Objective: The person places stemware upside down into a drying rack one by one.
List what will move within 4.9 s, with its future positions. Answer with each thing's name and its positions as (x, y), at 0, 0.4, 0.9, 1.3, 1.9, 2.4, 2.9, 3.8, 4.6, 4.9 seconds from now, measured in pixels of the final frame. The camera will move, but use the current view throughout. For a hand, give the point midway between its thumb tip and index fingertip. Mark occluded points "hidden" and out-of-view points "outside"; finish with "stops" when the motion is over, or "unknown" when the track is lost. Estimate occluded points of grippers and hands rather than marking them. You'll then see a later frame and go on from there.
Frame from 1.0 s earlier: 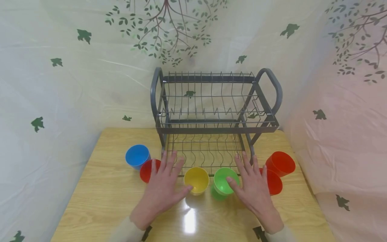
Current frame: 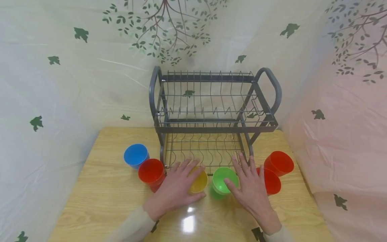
yellow plastic wine glass: (198, 182) (198, 181) (196, 180) (188, 180) (180, 179) (178, 175) (178, 170) (182, 166) (189, 163) (191, 163)
left hand: (205, 180) (207, 182) (205, 181) (196, 178) (185, 175) (176, 167) (167, 160) (163, 155) (167, 154) (168, 153)

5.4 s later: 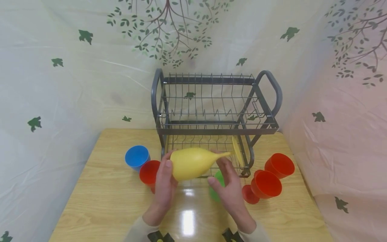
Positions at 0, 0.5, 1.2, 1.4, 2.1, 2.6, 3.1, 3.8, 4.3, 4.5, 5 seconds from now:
yellow plastic wine glass: (197, 163) (200, 162) (204, 163) (208, 162) (221, 159) (228, 157) (237, 154) (255, 143) (268, 130) (270, 124) (276, 104)
left hand: (175, 155) (178, 154) (182, 155) (180, 155) (174, 159) (168, 148) (166, 141) unknown
right hand: (211, 164) (209, 163) (213, 164) (217, 164) (230, 160) (237, 159) (245, 156) (265, 147) (280, 131) (280, 124) (286, 102)

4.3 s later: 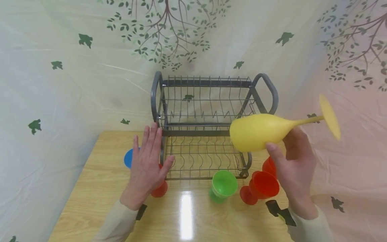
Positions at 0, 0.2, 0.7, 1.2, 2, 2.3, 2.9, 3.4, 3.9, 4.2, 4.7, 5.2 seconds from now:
yellow plastic wine glass: (265, 131) (266, 125) (272, 106) (271, 90) (261, 87) (257, 89) (251, 92) (250, 94) stops
right hand: (276, 132) (276, 125) (281, 104) (280, 86) (268, 82) (262, 83) (255, 87) (254, 87) (251, 89) (252, 87) (260, 94) (263, 114)

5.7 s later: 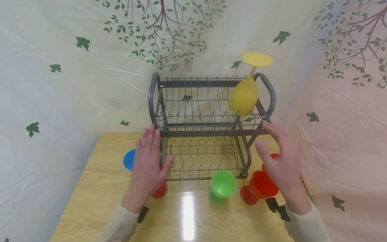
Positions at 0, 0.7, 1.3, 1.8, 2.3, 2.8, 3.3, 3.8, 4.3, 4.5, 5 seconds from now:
green plastic wine glass: (223, 186) (223, 186) (223, 186) (223, 186) (223, 186) (223, 185) (222, 183) (213, 181) (209, 180) (205, 180) (200, 181)
left hand: (166, 143) (166, 151) (176, 164) (183, 174) (185, 177) (185, 178) (187, 177) (186, 175) (186, 173) (187, 171) (190, 174)
right hand: (259, 133) (243, 160) (231, 172) (227, 180) (228, 184) (227, 186) (225, 183) (217, 182) (211, 181) (208, 181) (201, 183)

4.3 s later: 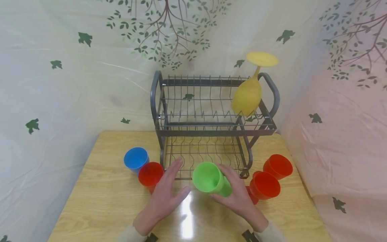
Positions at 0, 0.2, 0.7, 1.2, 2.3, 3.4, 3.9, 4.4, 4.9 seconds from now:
green plastic wine glass: (211, 179) (207, 179) (203, 180) (201, 182) (202, 178) (200, 171) (198, 168) (199, 166) (203, 166)
left hand: (187, 172) (188, 170) (191, 173) (197, 179) (189, 176) (180, 169) (177, 165) (177, 162) (180, 163)
right hand: (212, 180) (209, 181) (202, 182) (198, 184) (211, 182) (238, 168) (240, 164) (229, 167) (220, 168)

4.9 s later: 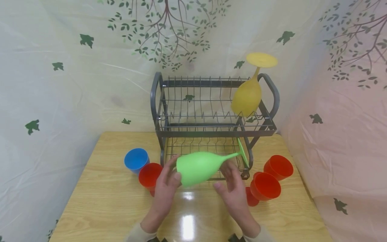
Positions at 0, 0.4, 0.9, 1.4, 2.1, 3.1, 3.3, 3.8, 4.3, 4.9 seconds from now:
green plastic wine glass: (203, 167) (203, 165) (205, 165) (207, 165) (214, 163) (218, 160) (218, 159) (222, 154) (225, 150) (240, 134)
left hand: (180, 163) (181, 162) (183, 164) (186, 165) (173, 158) (166, 142) stops
right hand: (220, 168) (215, 168) (214, 165) (216, 164) (223, 162) (227, 160) (228, 158) (231, 154) (236, 150) (251, 133)

